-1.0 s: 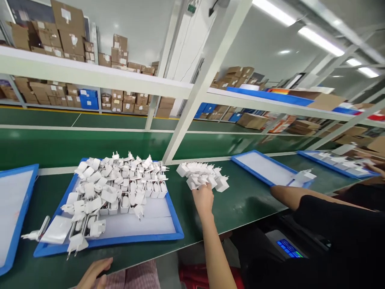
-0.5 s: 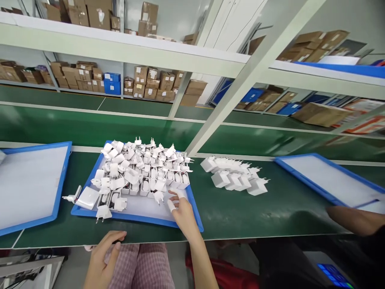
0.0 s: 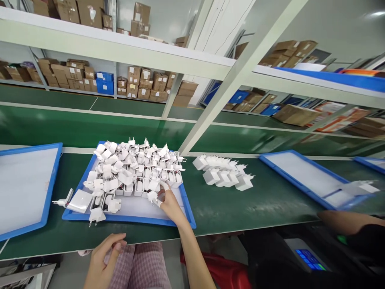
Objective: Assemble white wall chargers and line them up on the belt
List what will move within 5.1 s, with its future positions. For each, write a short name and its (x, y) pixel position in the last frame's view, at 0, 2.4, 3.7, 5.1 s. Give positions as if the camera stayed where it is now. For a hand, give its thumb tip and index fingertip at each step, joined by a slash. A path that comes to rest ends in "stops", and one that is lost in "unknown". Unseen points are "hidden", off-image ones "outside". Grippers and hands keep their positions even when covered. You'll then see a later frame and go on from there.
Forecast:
white wall charger: (161, 189) (130, 284) (137, 277) (141, 271)
right hand: (156, 199)/(156, 181) (144, 288)/(138, 274) (142, 278)/(143, 262) (154, 276)/(151, 245)

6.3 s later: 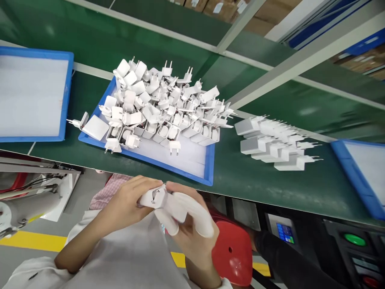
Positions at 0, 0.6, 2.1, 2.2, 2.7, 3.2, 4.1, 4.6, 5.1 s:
white wall charger: (156, 199) (151, 206) (144, 178) (144, 178) (144, 175) (145, 174) (141, 179) (154, 181) (157, 198)
left hand: (155, 200)/(164, 188) (153, 213)/(155, 201) (138, 175)/(144, 172) (140, 175)/(145, 173) (141, 172)/(149, 170) (140, 174)/(148, 170) (139, 171)/(143, 173) (148, 206)/(143, 171) (166, 219)/(168, 176)
right hand: (159, 208)/(172, 193) (157, 218)/(155, 192) (149, 184)/(143, 175) (152, 182)/(144, 176) (151, 175)/(151, 173) (151, 170)/(152, 175) (141, 185)/(140, 175) (157, 175)/(143, 177) (154, 182)/(147, 183)

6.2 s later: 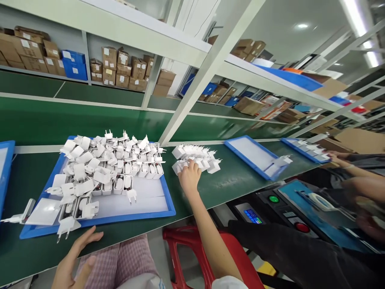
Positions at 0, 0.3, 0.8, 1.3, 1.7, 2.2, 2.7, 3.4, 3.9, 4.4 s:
white wall charger: (128, 185) (128, 185) (129, 185) (122, 226) (118, 265) outside (112, 288) outside outside outside
left hand: (92, 244)/(93, 226) (82, 245)/(83, 227) (78, 253)/(87, 234) (117, 240)/(113, 215) (126, 247)/(119, 229) (135, 281)/(133, 267) (129, 280)/(130, 262) outside/(126, 266) outside/(124, 261) unknown
right hand: (183, 171)/(181, 170) (183, 168)/(182, 166) (133, 195)/(129, 176) (125, 226)/(127, 198) (123, 266)/(124, 235) outside/(124, 261) (129, 287)/(119, 270) (121, 285)/(116, 267) outside/(116, 267) (117, 288)/(120, 263)

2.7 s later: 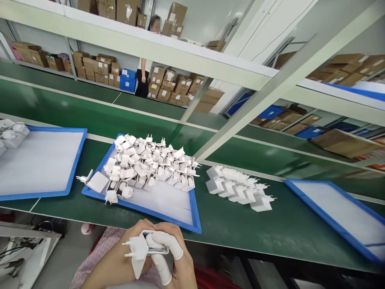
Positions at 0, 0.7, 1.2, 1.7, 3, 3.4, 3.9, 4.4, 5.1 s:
white wall charger: (150, 244) (150, 248) (149, 251) (149, 248) (144, 239) (146, 232) (147, 246) (147, 252) (148, 246)
left hand: (156, 256)/(158, 242) (150, 261)/(157, 241) (151, 261)/(153, 239) unknown
right hand: (160, 255)/(152, 240) (151, 252)/(152, 235) (149, 255)/(152, 235) (147, 254)/(154, 234) (170, 245)/(163, 231) (145, 246)/(155, 234) (159, 255)/(158, 247) (160, 269)/(156, 240) (153, 260)/(149, 236)

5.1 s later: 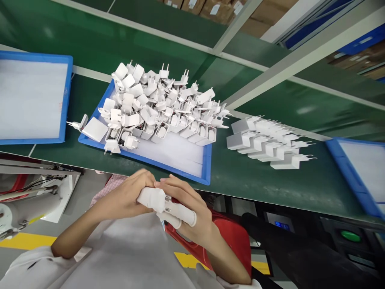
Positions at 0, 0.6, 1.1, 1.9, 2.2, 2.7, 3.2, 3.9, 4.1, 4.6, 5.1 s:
white wall charger: (152, 199) (148, 177) (147, 177) (136, 175) (136, 174) (135, 174) (146, 203) (187, 197) (228, 165) (287, 168) (301, 159)
left hand: (155, 201)/(152, 196) (141, 173)/(146, 167) (142, 168)/(147, 170) (133, 168)/(138, 167) (133, 170)/(138, 169) (125, 168)/(130, 165) (144, 205)/(147, 180) (166, 217)/(181, 194) (148, 195)/(156, 180) unknown
right hand: (157, 207)/(153, 189) (151, 181)/(144, 174) (150, 174)/(148, 170) (136, 173)/(140, 170) (146, 176)/(141, 174) (138, 180)/(133, 174) unknown

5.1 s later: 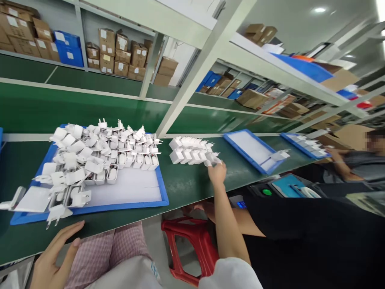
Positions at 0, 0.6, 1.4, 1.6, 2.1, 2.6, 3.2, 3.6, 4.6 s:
white wall charger: (212, 161) (205, 167) stops
white wall charger: (112, 175) (112, 178) (104, 274) (104, 282) (106, 281) (107, 274) (114, 252) (114, 278) (112, 250)
left hand: (76, 238)/(79, 225) (76, 248)/(84, 236) (114, 276)/(109, 247) (114, 287)/(110, 254) (112, 285)/(110, 263) (104, 272)/(109, 258) (119, 258)/(118, 248) (126, 288)/(118, 275) (108, 256)/(108, 247)
right hand: (209, 159)/(215, 158) (103, 186)/(117, 162) (113, 274)/(102, 261) (113, 276)/(102, 265) (110, 282)/(102, 271) (113, 272)/(99, 267) (118, 256)/(116, 245) (125, 287)/(116, 287) (114, 255)/(107, 240)

